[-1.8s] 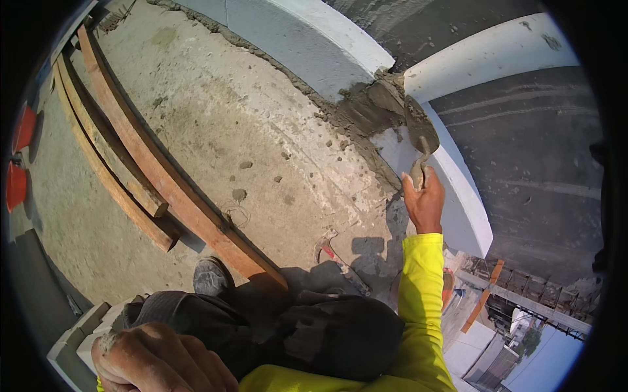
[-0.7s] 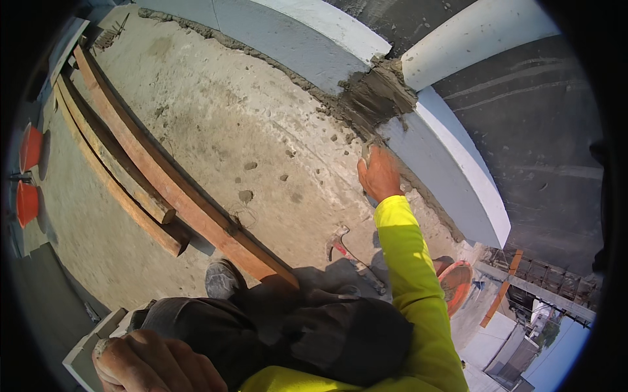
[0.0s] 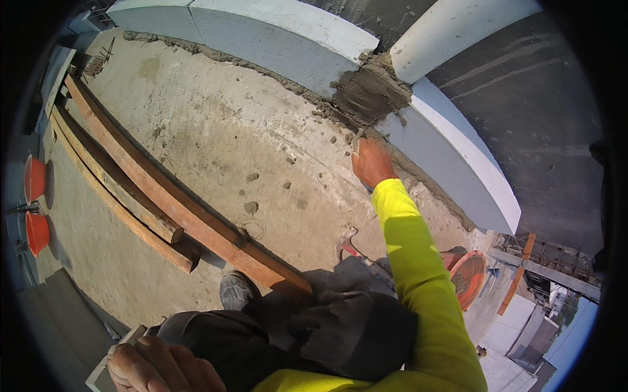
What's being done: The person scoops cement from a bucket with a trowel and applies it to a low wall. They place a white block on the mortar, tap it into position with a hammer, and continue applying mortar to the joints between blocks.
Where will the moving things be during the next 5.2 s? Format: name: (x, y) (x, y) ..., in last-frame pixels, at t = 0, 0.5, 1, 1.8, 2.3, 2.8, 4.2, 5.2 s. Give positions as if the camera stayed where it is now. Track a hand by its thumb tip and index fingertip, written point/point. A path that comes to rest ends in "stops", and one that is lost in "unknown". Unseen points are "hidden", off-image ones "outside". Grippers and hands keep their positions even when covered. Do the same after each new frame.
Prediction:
steel trowel with pale wooden handle: (357, 140) (362, 141) (358, 164) (349, 168) (342, 163) (380, 157) (456, 296) (445, 294)
left hand: outside outside outside outside outside/(183, 391) outside (354, 385)/(334, 369) (454, 246)/(449, 226)
right hand: (355, 156)/(362, 146) (360, 155)/(369, 145) (350, 175)/(361, 163) (359, 164)/(352, 171) (347, 184)/(355, 175) (380, 175)/(390, 158) (437, 318)/(448, 312) (437, 316)/(445, 309)

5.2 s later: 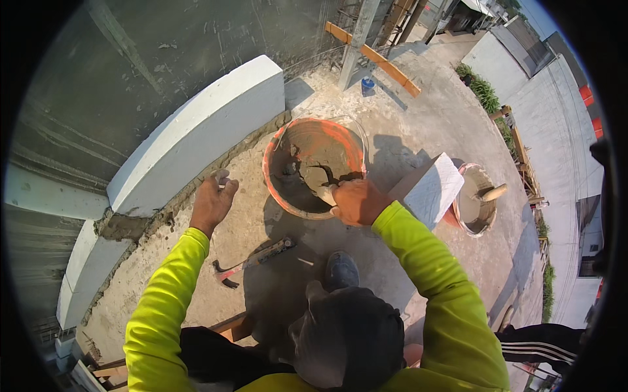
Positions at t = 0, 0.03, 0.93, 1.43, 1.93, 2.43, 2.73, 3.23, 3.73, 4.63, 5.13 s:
steel trowel with pale wooden handle: (322, 188) (321, 188) (312, 195) (312, 195) (299, 214) (303, 226) (296, 235) (355, 174) (328, 87) (296, 180) (323, 196)
orange bucket of dark mortar: (314, 168) (314, 168) (294, 175) (297, 175) (287, 188) (292, 196) (297, 195) (267, 190) (265, 198) (288, 196) (294, 197)
short white concrete block: (428, 191) (428, 191) (418, 222) (421, 245) (419, 250) stops
left hand: (226, 189)/(219, 182) (238, 178)/(228, 172) (244, 181)/(246, 176) (248, 170)/(249, 171) (254, 173)/(250, 166) (268, 178)/(264, 168) (274, 178)/(271, 171) (220, 186)/(219, 185) (218, 203)/(215, 202) (255, 186)/(255, 171) (267, 186)/(266, 170)
right hand: (337, 214)/(342, 194) (335, 215)/(338, 194) (448, 188)/(458, 181) (451, 237)/(463, 217) (312, 232)/(315, 211) (314, 251)/(309, 230) (301, 256)/(293, 242) (379, 209)/(363, 192) (342, 107)/(344, 97) (320, 214)/(310, 200) (336, 226)/(328, 212)

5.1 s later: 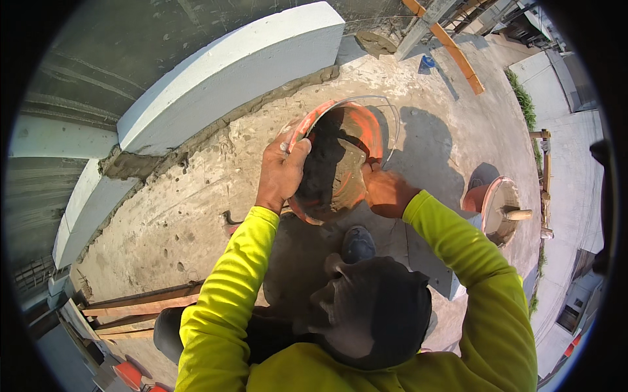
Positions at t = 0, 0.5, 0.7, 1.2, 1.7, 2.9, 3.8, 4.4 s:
steel trowel with pale wooden handle: (359, 167) (336, 199) (361, 176) (384, 65) (357, 159) (411, 112) (373, 82) (389, 64)
orange bucket of dark mortar: (331, 162) (336, 155) (313, 149) (311, 148) (348, 150) (260, 161) (238, 170) (238, 170)
left hand: (306, 145)/(307, 126) (307, 136)/(310, 121) (263, 129)/(266, 118) (262, 138)/(261, 124) (325, 132)/(321, 115) (207, 153)/(212, 144) (160, 225)/(157, 215) (121, 274)/(117, 258)
right hand: (366, 202)/(360, 185) (348, 220)/(336, 207) (400, 209)/(379, 195) (387, 92)/(393, 78) (367, 182)/(366, 166) (417, 136)/(412, 127) (368, 74)/(370, 79) (384, 56)/(391, 64)

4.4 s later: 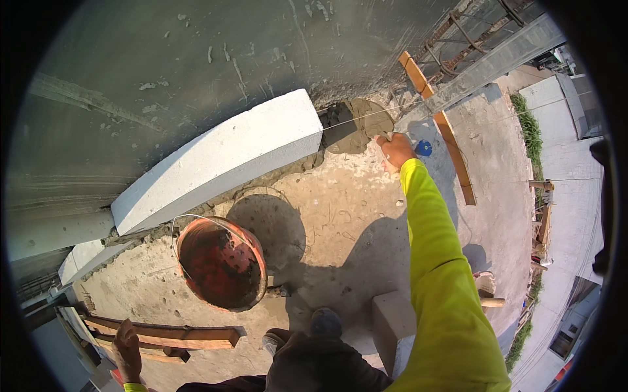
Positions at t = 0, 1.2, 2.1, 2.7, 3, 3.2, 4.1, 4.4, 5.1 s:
steel trowel with pale wooden handle: (383, 139) (364, 177) (282, 243) (320, 278) (381, 163) (374, 165) (376, 252) stops
orange bucket of dark mortar: (222, 264) (222, 264) (260, 263) (238, 262) (219, 274) (203, 281) (174, 287) (210, 285) (210, 285)
left hand: (133, 337)/(128, 321) (171, 282)/(169, 262) (229, 265)/(226, 255) (195, 267)/(191, 263) (173, 283)/(170, 283) (165, 294)/(163, 295) (142, 300)/(139, 297) (149, 282)/(143, 275) (139, 226)/(132, 211)
right hand: (376, 136)/(384, 141) (360, 173)/(355, 178) (300, 263)/(294, 250) (348, 304)/(340, 295) (384, 163)/(380, 170) (376, 166)/(375, 172) (449, 310)/(457, 296) (385, 366)/(434, 340) (488, 310)/(498, 294)

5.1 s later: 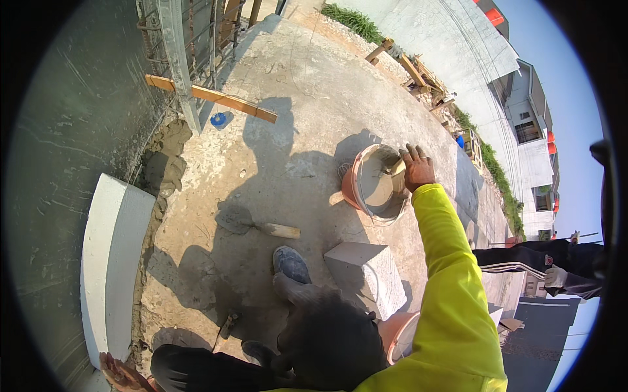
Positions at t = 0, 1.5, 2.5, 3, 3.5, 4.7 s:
mortar-coated trowel with wooden handle: (394, 169) (402, 209) (159, 212) (180, 196) (170, 205) (167, 187)
left hand: (111, 360)/(100, 354) (133, 268)/(125, 251) (105, 301)/(95, 295) (106, 294)/(97, 288) (101, 302)/(92, 296) (97, 305)/(88, 298)
right hand: (408, 171)/(403, 152) (405, 234)/(409, 239) (174, 238)/(174, 216) (195, 221)/(191, 213) (183, 204)/(192, 222) (185, 187)/(185, 187)

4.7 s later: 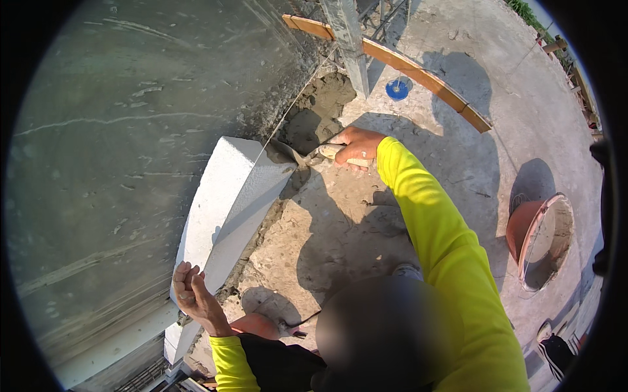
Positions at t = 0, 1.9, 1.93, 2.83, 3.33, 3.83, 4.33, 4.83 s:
mortar-coated trowel with wooden handle: (314, 155) (546, 290) (548, 293) (323, 168) (318, 163) (340, 172) (410, 230) (545, 288)
left hand: (192, 275)/(184, 263) (226, 252)/(218, 231) (224, 253)/(216, 232) (185, 296)/(175, 283) (192, 281)/(184, 269) (190, 278)/(181, 266) (197, 279)/(189, 262) (239, 268)/(231, 244)
right hand: (338, 164)/(337, 161) (538, 306)/(538, 304) (537, 313)/(537, 310) (358, 180)/(351, 152) (352, 168)/(345, 141) (376, 179)/(362, 157) (455, 228)/(445, 209) (537, 304)/(543, 293)

